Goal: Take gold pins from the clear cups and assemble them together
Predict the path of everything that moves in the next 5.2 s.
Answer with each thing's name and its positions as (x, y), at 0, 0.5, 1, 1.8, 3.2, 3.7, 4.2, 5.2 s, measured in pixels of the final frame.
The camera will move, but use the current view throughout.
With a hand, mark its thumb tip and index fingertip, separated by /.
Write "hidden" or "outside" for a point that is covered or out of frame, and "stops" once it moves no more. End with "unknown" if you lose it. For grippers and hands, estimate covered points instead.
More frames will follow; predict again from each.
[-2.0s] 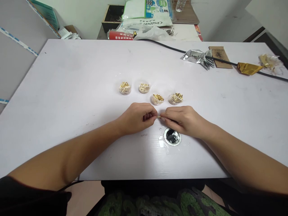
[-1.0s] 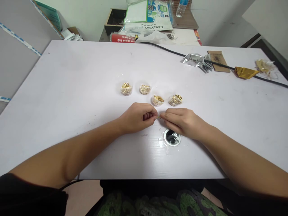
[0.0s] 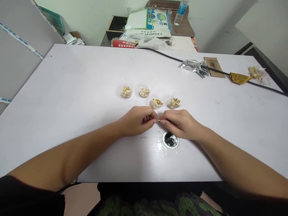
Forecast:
left hand: (155, 121)/(154, 122) (157, 120)/(154, 122) (158, 121)/(154, 124) (160, 121)/(155, 128) (158, 121)/(153, 125) (156, 123)/(153, 127) (156, 124)/(152, 129) (158, 122)/(156, 127)
right hand: (162, 122)/(166, 126) (161, 120)/(166, 128) (162, 119)/(163, 128) (163, 120)/(163, 131) (161, 122)/(165, 129) (162, 123)/(168, 131) (161, 123)/(170, 132) (159, 120)/(163, 133)

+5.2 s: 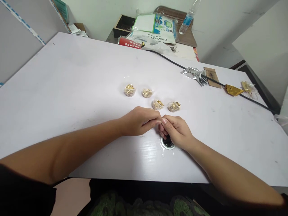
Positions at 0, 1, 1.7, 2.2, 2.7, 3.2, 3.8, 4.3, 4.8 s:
small gold pin assembly: (161, 121) (160, 119) (161, 123) (160, 122) (160, 120) (159, 119) (161, 117) stops
left hand: (160, 122)/(157, 126) (158, 116)/(155, 118) (150, 86)/(150, 85) (151, 98)/(158, 102) (155, 103)/(155, 115) (158, 108)/(155, 117) (160, 120)/(162, 118) (160, 114)/(159, 113) (161, 115)/(160, 114)
right hand: (162, 119)/(163, 133) (162, 120)/(162, 123) (160, 125)/(158, 125) (157, 127)/(153, 127) (157, 125)/(154, 125) (164, 120)/(161, 121) (163, 119)/(164, 112) (163, 118)/(162, 116) (161, 120)/(160, 122)

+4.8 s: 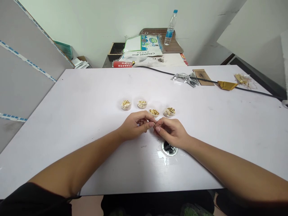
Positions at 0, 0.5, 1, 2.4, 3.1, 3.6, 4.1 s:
small gold pin: hidden hidden hidden hidden (152, 103) (155, 125) (155, 127)
left hand: (154, 124)/(155, 123) (151, 119)/(153, 117) (140, 99)/(144, 100) (142, 100)/(145, 103) (153, 102)/(149, 104) (156, 124)/(150, 124) (158, 123)/(153, 127)
right hand: (156, 129)/(157, 131) (158, 126)/(160, 132) (158, 129)/(161, 134) stops

